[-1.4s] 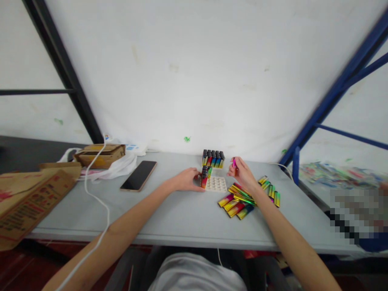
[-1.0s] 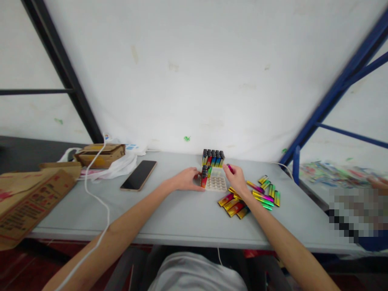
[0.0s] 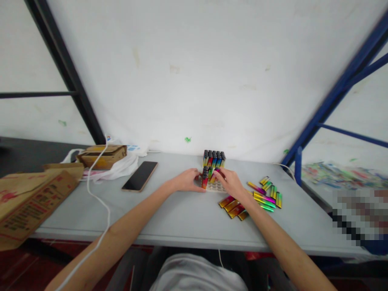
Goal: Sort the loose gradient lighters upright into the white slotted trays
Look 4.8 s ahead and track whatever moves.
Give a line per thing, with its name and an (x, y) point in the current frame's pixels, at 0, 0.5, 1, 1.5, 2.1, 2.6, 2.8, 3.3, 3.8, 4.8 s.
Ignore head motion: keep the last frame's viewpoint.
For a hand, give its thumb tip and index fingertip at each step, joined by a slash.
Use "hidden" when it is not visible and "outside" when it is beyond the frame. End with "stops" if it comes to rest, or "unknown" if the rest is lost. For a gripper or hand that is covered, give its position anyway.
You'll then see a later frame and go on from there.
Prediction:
magenta-gold lighter: hidden hidden hidden (248, 178) (230, 165) (230, 171) (231, 172) (225, 172) (215, 178) (210, 177)
right hand: (213, 172)/(216, 178) (211, 176)/(212, 178) (241, 175)/(240, 175) (243, 174)/(246, 178) (231, 165)/(231, 163) (228, 162)/(229, 177) (228, 164)/(231, 177) (225, 162)/(221, 173) (214, 172)/(216, 176) (222, 183)/(223, 186)

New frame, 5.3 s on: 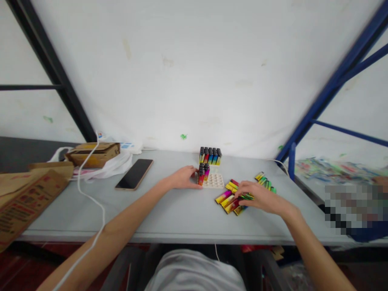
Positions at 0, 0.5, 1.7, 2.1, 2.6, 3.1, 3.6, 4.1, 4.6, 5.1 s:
red-gold lighter: (233, 205) (235, 194) (225, 165) (222, 164) (208, 176) stops
blue-gold lighter: (241, 209) (241, 209) (241, 209) (241, 209) (241, 209) (241, 209) (240, 210) (229, 175) (223, 166) (224, 171)
right hand: (236, 203)/(235, 200) (234, 198)/(231, 196) (218, 160)/(222, 171) (216, 162)/(217, 169) (208, 172)/(212, 178) (215, 176)/(217, 179) (243, 211)/(238, 208) (227, 171)/(228, 174) (222, 159)/(221, 168) (222, 161)/(224, 175)

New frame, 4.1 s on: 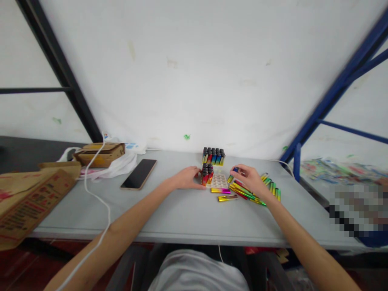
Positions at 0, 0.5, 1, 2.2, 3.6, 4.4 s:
blue-gold lighter: (233, 175) (226, 166) (227, 172) (211, 181) stops
magenta-gold lighter: (221, 191) (221, 191) (221, 191) (221, 191) (220, 190) (226, 162)
right hand: (231, 171)/(231, 174) (225, 159)/(224, 168) (225, 162)/(227, 176) (211, 179)/(212, 181) (225, 190)/(224, 191) (226, 153)/(224, 156)

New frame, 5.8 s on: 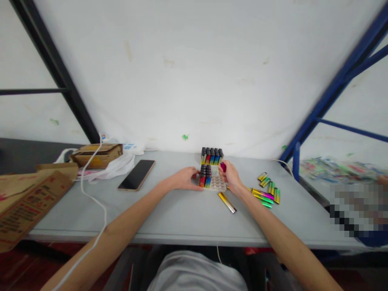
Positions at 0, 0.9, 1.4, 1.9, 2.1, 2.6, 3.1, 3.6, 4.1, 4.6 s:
magenta-gold lighter: (223, 167) (214, 169) (213, 170) (213, 170) (213, 170) (213, 170) (213, 170) (213, 170) hidden hidden
silver-gold lighter: (227, 202) (227, 202) (227, 202) (227, 201) (229, 190) (225, 162) (223, 168) (222, 166) (214, 174) (213, 174)
right hand: (220, 159)/(223, 171) (214, 169)/(213, 164) (215, 174)/(215, 171) (231, 205)/(232, 206) (233, 194)/(233, 193) (225, 155)/(223, 159) (219, 164)/(224, 175) (220, 163)/(219, 170) (215, 171)/(216, 176) (218, 171)/(222, 178)

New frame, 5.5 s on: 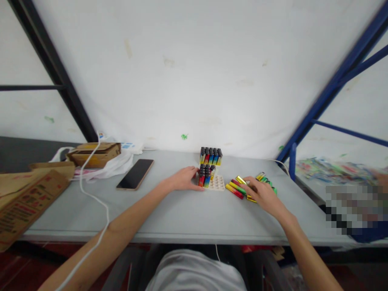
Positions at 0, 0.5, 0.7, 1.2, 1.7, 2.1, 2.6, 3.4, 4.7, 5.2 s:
green-gold lighter: (244, 182) (230, 165) (226, 163) (224, 169) (227, 170) (221, 166) (214, 176) stops
right hand: (241, 186)/(239, 184) (227, 158)/(226, 165) (222, 160)/(222, 167) (217, 165)/(221, 175) (221, 167)/(223, 176) (218, 166)/(219, 172) (213, 174)/(217, 179) (213, 176)/(216, 182) (235, 166)/(232, 172) (238, 182)/(238, 181)

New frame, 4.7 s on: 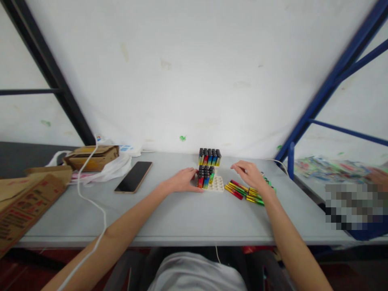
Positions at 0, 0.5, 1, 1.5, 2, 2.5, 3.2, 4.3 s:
red-gold lighter: (237, 184) (237, 184) (227, 175) (219, 206) (218, 195) (225, 167) (225, 169) (216, 178)
right hand: (234, 167)/(232, 173) (237, 183)/(237, 182) (231, 167)/(228, 169) (223, 188)/(220, 182) (222, 199)/(215, 196) (222, 157)/(223, 165) (223, 160)/(227, 173) (215, 175)/(216, 175)

